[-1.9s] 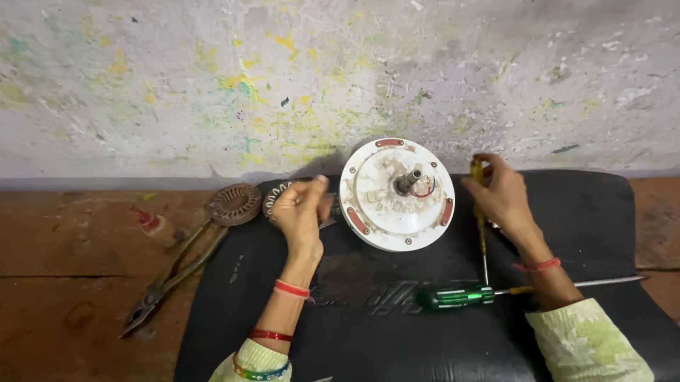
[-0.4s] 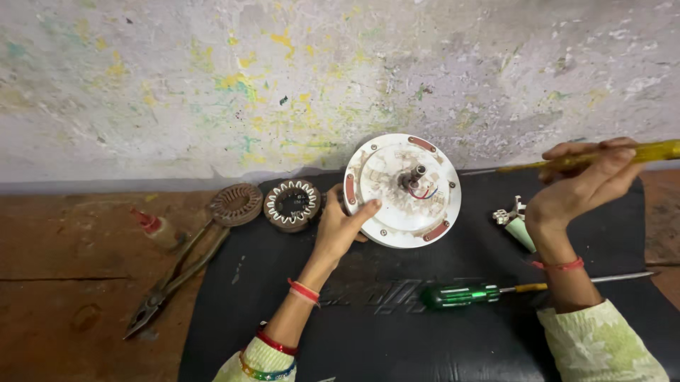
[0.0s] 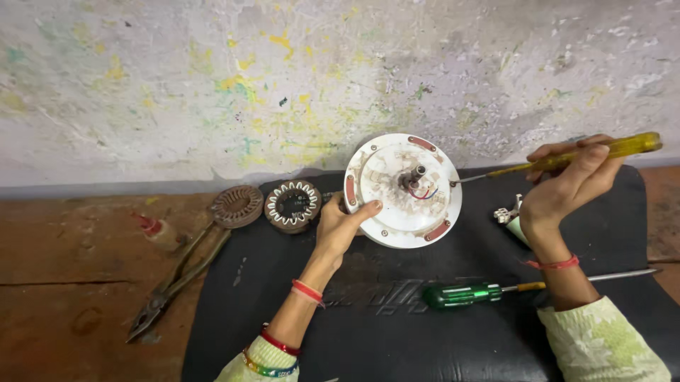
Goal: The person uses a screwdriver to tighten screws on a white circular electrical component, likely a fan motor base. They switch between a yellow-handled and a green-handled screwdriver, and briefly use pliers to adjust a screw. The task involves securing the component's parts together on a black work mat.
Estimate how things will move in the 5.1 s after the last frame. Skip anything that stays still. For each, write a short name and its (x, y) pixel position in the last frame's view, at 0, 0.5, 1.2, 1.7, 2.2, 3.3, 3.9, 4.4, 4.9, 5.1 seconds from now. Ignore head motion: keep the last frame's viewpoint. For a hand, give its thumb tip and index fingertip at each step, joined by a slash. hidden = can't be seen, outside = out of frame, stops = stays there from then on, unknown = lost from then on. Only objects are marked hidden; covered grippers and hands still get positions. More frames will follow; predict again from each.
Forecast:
yellow-handled screwdriver: (563, 160) (559, 161) (550, 163) (545, 169) (538, 171) (531, 172) (532, 170) (526, 178) (534, 171) (531, 176)
right hand: (604, 152)/(576, 149) (591, 144)/(571, 148) (549, 154)/(645, 134) (552, 156)/(625, 140) (543, 157)/(613, 140) (566, 177)/(601, 140) (568, 168)/(597, 142) (574, 188)/(590, 151) (596, 169)/(599, 141) (586, 182)/(587, 153)

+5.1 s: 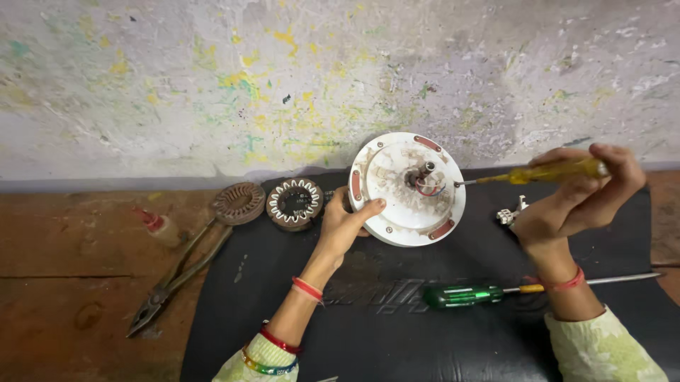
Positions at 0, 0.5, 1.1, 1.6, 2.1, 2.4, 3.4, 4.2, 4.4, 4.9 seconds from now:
yellow-handled screwdriver: (537, 174) (533, 179) (596, 170) (502, 221) (389, 283) (415, 270) stops
short green-handled screwdriver: hidden (262, 313) (248, 335) (301, 242) (337, 245) (360, 251) (351, 250) (350, 272) (345, 272) (345, 278)
left hand: (380, 202)/(364, 193) (388, 203)/(342, 175) (321, 271)/(315, 258) (316, 167)/(324, 163) (313, 174)/(328, 174) (342, 185)/(348, 181) (309, 171)/(322, 193) (229, 253)/(219, 234) (223, 261)/(211, 246) (208, 266)/(195, 249)
right hand: (592, 181)/(593, 152) (585, 181)/(593, 153) (664, 161)/(679, 135) (423, 263)/(441, 259) (407, 244)/(411, 249) (371, 267)/(373, 243) (361, 249)/(368, 273) (361, 281)/(360, 273) (364, 287)/(351, 263) (354, 295)/(355, 252)

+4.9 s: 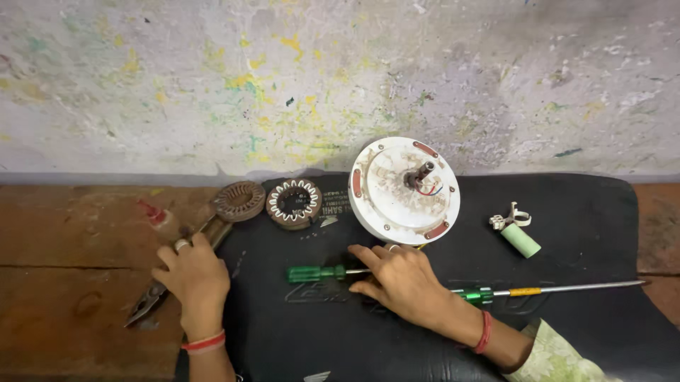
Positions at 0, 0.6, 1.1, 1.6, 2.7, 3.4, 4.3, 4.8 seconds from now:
short green-handled screwdriver: (345, 273) (347, 274) (349, 275) hidden (346, 269) (275, 227) (347, 225) (391, 253)
metal pliers: (175, 271) (187, 286) (178, 294) (354, 262) (366, 239) (359, 242) (377, 246) (411, 276)
left hand: (211, 260)/(198, 243) (216, 266)/(203, 257) (195, 277)/(198, 254) (342, 257)/(340, 248) (327, 279)/(334, 253) (275, 244)/(270, 224) (336, 246)/(337, 230) (381, 268)/(379, 264)
right hand: (353, 290)/(355, 249) (356, 281)/(363, 261) (360, 269)/(365, 257) (352, 294)/(350, 278) (394, 249)/(390, 238) (379, 265)/(364, 239) (390, 273)/(395, 242) (424, 328)/(417, 262)

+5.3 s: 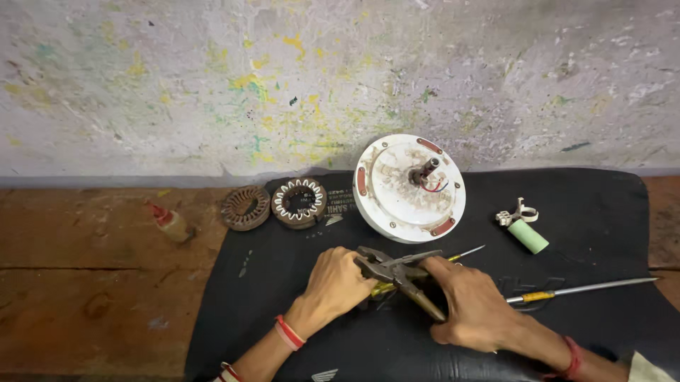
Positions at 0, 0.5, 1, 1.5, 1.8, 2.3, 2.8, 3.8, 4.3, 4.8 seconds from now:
short green-handled screwdriver: (385, 264) (375, 245) (345, 228) (341, 225) (372, 225) (381, 248) (385, 268) (382, 257) (378, 233) (369, 232)
metal pliers: (412, 280) (416, 280) (416, 281) (414, 279) (444, 253) (408, 270) (405, 286) (406, 279) (420, 266) (404, 276)
left hand: (377, 274)/(367, 269) (385, 269)/(389, 260) (368, 239)/(379, 233) (366, 243)/(372, 229) (376, 244)/(384, 238) (389, 276)/(392, 270) (385, 287)/(387, 281) (388, 277)/(386, 270) (369, 262)/(371, 247) (364, 266)/(371, 250)
right hand: (435, 332)/(421, 272) (421, 316)/(423, 260) (420, 318)/(420, 304) (437, 330)/(429, 317) (461, 297)/(442, 278) (434, 309)/(424, 275) (424, 325)/(413, 262) (440, 330)/(424, 275) (433, 315)/(426, 257) (395, 328)/(407, 254)

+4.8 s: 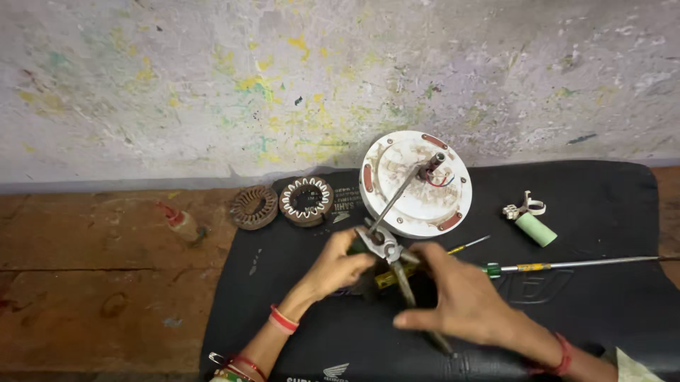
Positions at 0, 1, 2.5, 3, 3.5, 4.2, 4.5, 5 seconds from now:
short green-handled screwdriver: (374, 227) (373, 222) (355, 226) (365, 231) (367, 229) (366, 234) (368, 238) (369, 239)
left hand: (369, 261)/(376, 245) (364, 241)/(360, 226) (341, 234)/(341, 215) (349, 242)/(354, 221) (360, 242)/(350, 225) (356, 246)/(352, 226) (365, 253)/(358, 233) (366, 251)/(357, 232)
right hand: (401, 322)/(412, 248) (377, 241)/(369, 220) (407, 218)/(409, 210) (400, 228)/(404, 213) (428, 196)/(424, 190) (427, 204)/(422, 200) (429, 205)/(424, 203) (414, 214)/(410, 208)

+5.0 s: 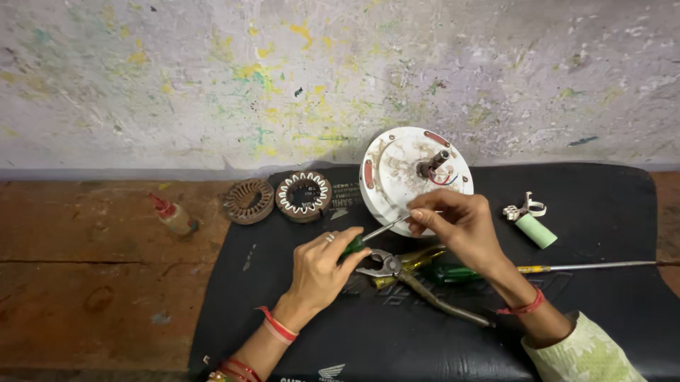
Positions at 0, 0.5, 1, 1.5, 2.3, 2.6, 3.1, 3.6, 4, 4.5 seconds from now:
short green-handled screwdriver: (370, 237) (370, 242) (379, 237) (377, 237) (401, 223) (387, 208) (398, 199) (405, 189) (466, 179) (479, 190)
left hand: (366, 249)/(358, 230) (369, 256)/(360, 236) (380, 251)/(370, 233) (378, 250)/(366, 241) (415, 199)/(413, 187) (378, 181)/(374, 173) (352, 164)/(361, 158) (354, 170)/(359, 166) (360, 167)/(365, 170) (392, 199)/(364, 171)
right hand: (416, 213)/(412, 207) (413, 219)/(407, 218) (399, 227)/(392, 220) (394, 228)/(389, 222) (395, 225)/(387, 216) (381, 247)/(388, 207) (405, 217)/(415, 196) (436, 206)/(438, 183) (512, 164)/(517, 153) (522, 161)/(528, 152)

